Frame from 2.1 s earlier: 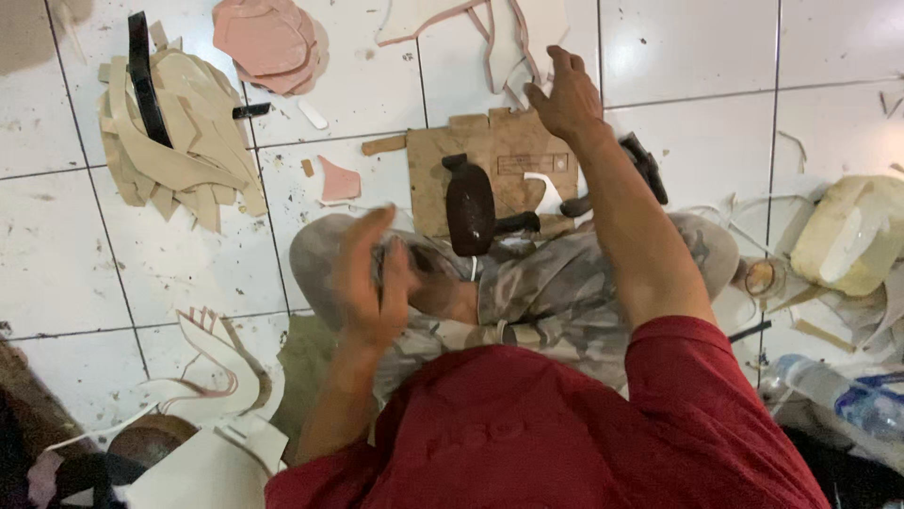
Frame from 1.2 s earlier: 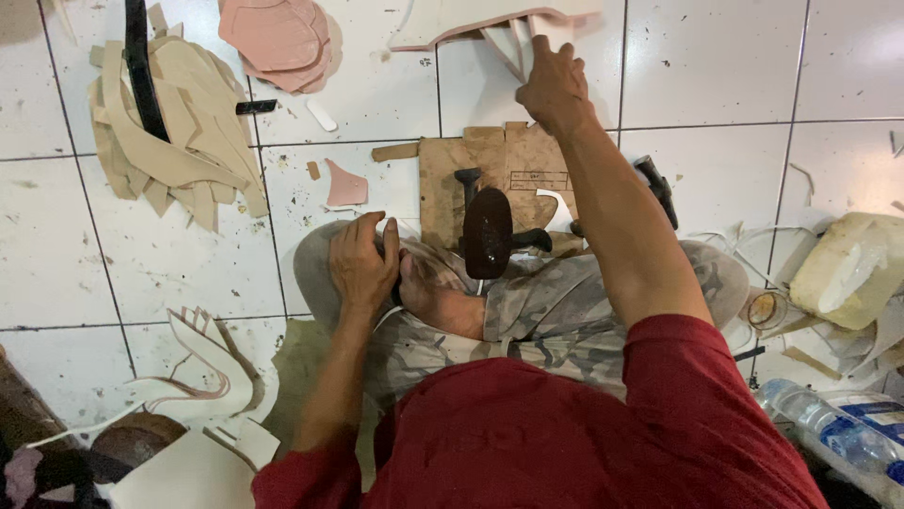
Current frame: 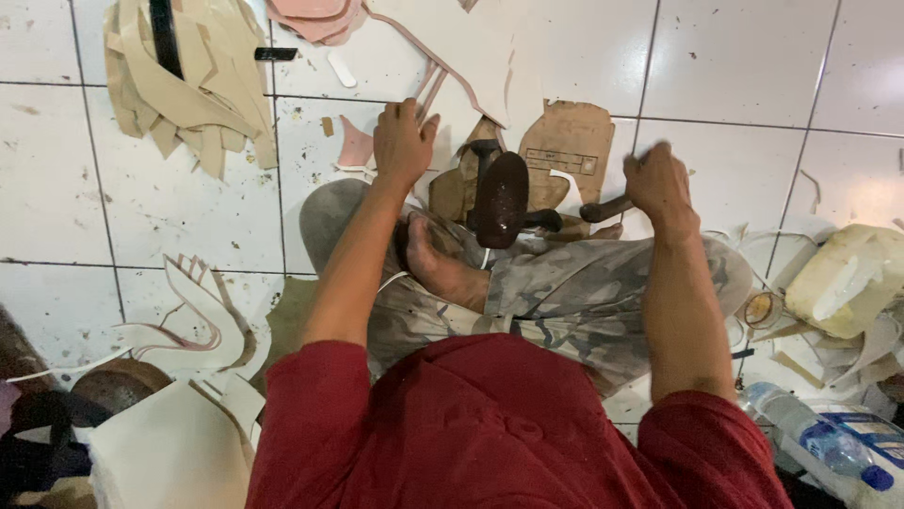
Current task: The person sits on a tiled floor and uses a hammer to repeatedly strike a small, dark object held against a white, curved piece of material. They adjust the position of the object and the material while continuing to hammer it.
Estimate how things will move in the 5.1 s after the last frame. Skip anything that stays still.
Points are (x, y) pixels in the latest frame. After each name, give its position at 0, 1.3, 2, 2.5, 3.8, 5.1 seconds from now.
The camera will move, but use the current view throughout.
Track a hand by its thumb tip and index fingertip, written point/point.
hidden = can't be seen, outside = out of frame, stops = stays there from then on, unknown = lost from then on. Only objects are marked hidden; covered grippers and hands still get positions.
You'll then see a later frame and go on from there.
dark cobbler's hammer: (630, 198) (659, 146) (604, 216) (547, 222) (690, 204) (588, 218)
stack of white pink-edged shoe uppers: (459, 57) (456, 148) stops
white curved shoe upper: hidden hidden (490, 223) (483, 232) (611, 140) (611, 140)
white curved shoe upper: hidden hidden hidden hidden (481, 82) (486, 249)
right hand: (627, 158)/(648, 162) (644, 146)/(646, 149) (585, 244)/(603, 235) (536, 243)/(550, 220) (678, 206)/(669, 207) (577, 244)/(587, 233)

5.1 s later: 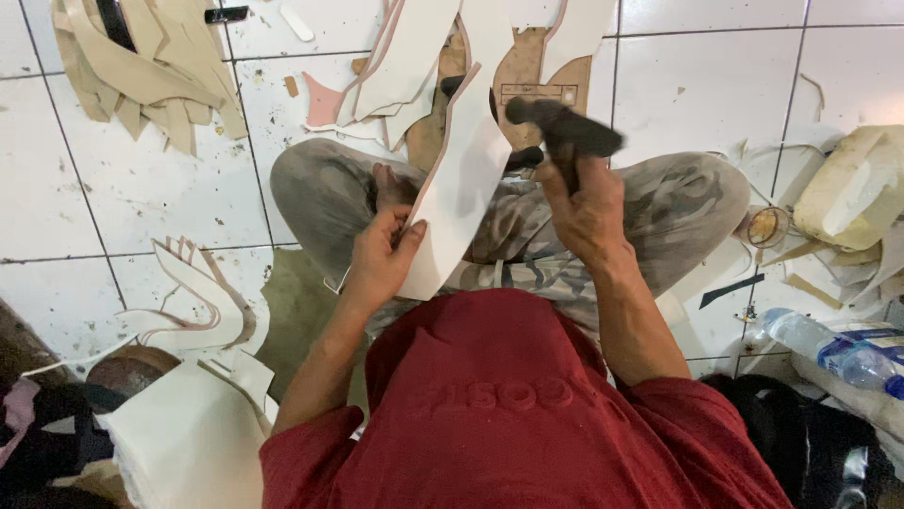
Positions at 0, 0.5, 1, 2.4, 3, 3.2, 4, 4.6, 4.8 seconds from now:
dark cobbler's hammer: (565, 139) (522, 137) (525, 127) (543, 103) (511, 100) (513, 94) (498, 115) (503, 123) (512, 111)
white curved shoe upper: (459, 184) (460, 201) (463, 204) (460, 204) stops
left hand: (423, 222)/(418, 215) (458, 135)/(442, 95) (469, 124)/(470, 96) (469, 107)/(476, 86) (465, 111)/(477, 88) (468, 118)/(466, 97) (462, 117)/(466, 107) (461, 129)/(462, 114) (447, 133)/(462, 119)
right hand: (553, 165)/(564, 153) (509, 163)/(518, 144) (515, 160)/(526, 135) (529, 133)/(542, 91) (516, 126)/(526, 87) (513, 126)/(524, 82) (507, 141)/(517, 105) (508, 149)/(517, 123) (502, 141)/(516, 124)

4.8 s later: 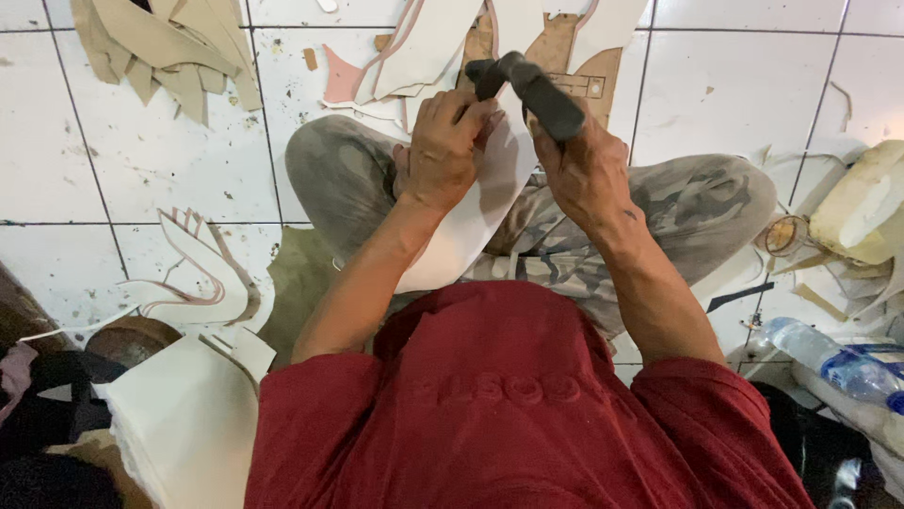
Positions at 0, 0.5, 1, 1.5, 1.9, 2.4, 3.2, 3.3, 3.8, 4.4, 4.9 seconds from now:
dark cobbler's hammer: (545, 102) (539, 91) (541, 100) (536, 103) (549, 108) (528, 106) (525, 117) (559, 117) (609, 135) (643, 111) (682, 81)
white curved shoe upper: (480, 198) (480, 193) (479, 195) (484, 194) (481, 196) (479, 194) (486, 193) (495, 185) (540, 151) (564, 118) (584, 99)
left hand: (476, 121)/(493, 107) (495, 111)/(496, 93) (492, 114)/(492, 103) (493, 121)/(492, 94) (487, 124)/(489, 106) (488, 121)/(485, 108) (482, 133)/(466, 125) (488, 162)/(465, 135) (513, 179)/(508, 166) (533, 168)/(527, 148) (504, 210)/(496, 191)
right hand: (533, 132)/(547, 116) (536, 128)/(553, 105) (535, 134)/(553, 116) (534, 135)/(553, 122) (535, 134)/(553, 121) (528, 142)/(546, 127) (523, 149)/(539, 146) (539, 138)/(549, 138) (563, 156)/(585, 137) (587, 133)/(611, 131) (620, 95)/(639, 100)

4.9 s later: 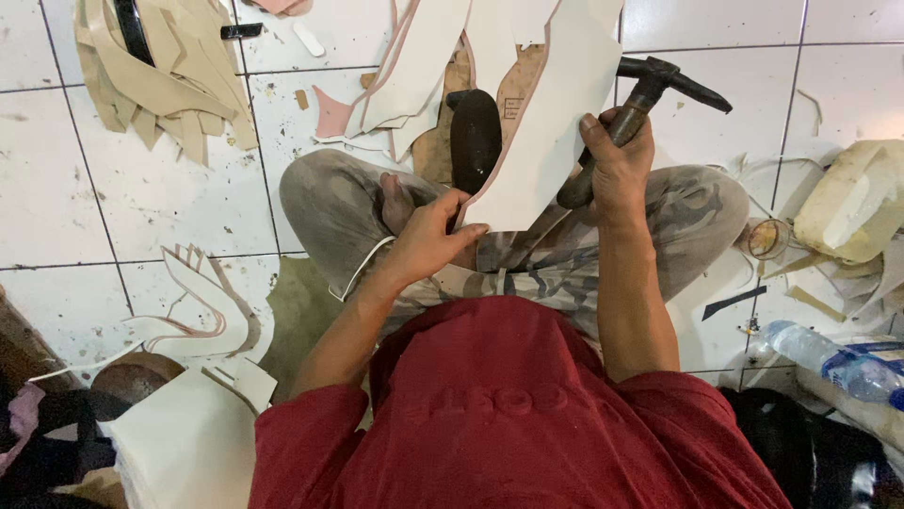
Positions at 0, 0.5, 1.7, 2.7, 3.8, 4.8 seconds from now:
dark cobbler's hammer: (640, 99) (662, 88) (589, 158) (504, 148) (509, 137) (503, 151)
white curved shoe upper: (551, 120) (562, 107) (518, 110) (523, 109) (521, 100) (520, 100)
left hand: (484, 227)/(476, 209) (473, 197)/(467, 199) (474, 139)/(470, 130) (473, 145)/(476, 125) (458, 154)/(468, 136) (461, 159)/(469, 144)
right hand: (584, 115)/(604, 118) (611, 100)/(624, 106) (561, 166)/(566, 152) (513, 171)/(520, 139) (511, 159)/(523, 142) (511, 165)/(530, 162)

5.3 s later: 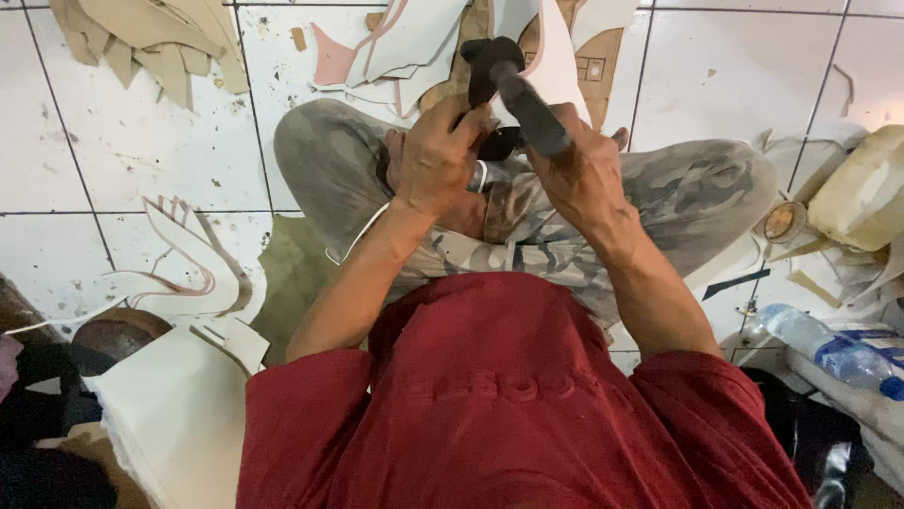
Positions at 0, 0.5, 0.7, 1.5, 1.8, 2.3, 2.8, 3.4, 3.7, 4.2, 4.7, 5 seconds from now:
dark cobbler's hammer: (534, 115) (535, 114) (532, 111) (506, 140) (509, 143) (512, 154) (509, 137) (513, 139) (502, 142) (494, 155) (495, 145) (647, 65)
white curved shoe upper: (555, 64) (554, 65) (554, 63) (546, 77) (547, 79) (544, 81) (545, 78) (544, 80) (543, 82) (540, 80) (540, 77) (538, 85)
left hand: (481, 119)/(487, 115) (485, 125)/(490, 107) (480, 128)/(485, 113) (482, 125)/(464, 134) (480, 128)/(465, 136) (471, 132)/(471, 135) (476, 128)/(469, 138) (476, 129)/(474, 129) (475, 128)/(469, 134) (469, 132)/(462, 146) (468, 133)/(452, 151) (482, 129)/(461, 115)
right hand: (553, 141)/(571, 132) (535, 144)/(553, 129) (530, 134)/(554, 125) (524, 171)/(529, 139) (529, 159)/(534, 130) (527, 166)/(531, 149) (519, 162)/(523, 149) (514, 152)/(522, 147) (511, 162)/(523, 161) (505, 156)/(520, 155) (517, 152)/(528, 154) (608, 96)/(607, 94)

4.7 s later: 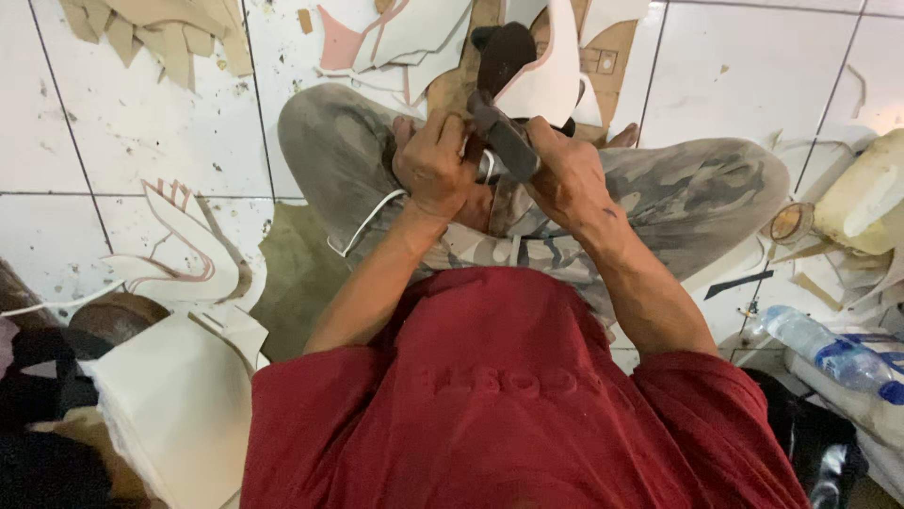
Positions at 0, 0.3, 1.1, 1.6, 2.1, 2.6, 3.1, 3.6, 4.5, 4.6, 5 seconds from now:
dark cobbler's hammer: (506, 139) (665, 60) (658, 87) (662, 89) (671, 82) (658, 85) (660, 86) (709, 78) (551, 122) (557, 117) (560, 105)
white curved shoe upper: (552, 71) (550, 79) (548, 72) (589, 78) outside (626, 5) stops
white curved shoe upper: hidden hidden hidden hidden outside outside outside (540, 100) (493, 180) stops
left hand: (480, 125)/(464, 143) (495, 121)/(474, 106) (522, 124)/(516, 122) (626, 68)/(637, 48) outside outside outside (468, 159)/(470, 136) (486, 117)/(482, 73) (505, 100)/(501, 59) (507, 84)/(508, 57)
right hand: (528, 146)/(539, 149) (624, 91)/(623, 89) (651, 78)/(637, 89) (652, 83)/(627, 101) (641, 71)/(635, 85) (641, 76)/(635, 91) (646, 79)/(639, 92) (684, 90)/(676, 88) (546, 153)/(557, 126) (549, 155)/(558, 122) (552, 138)/(563, 106)

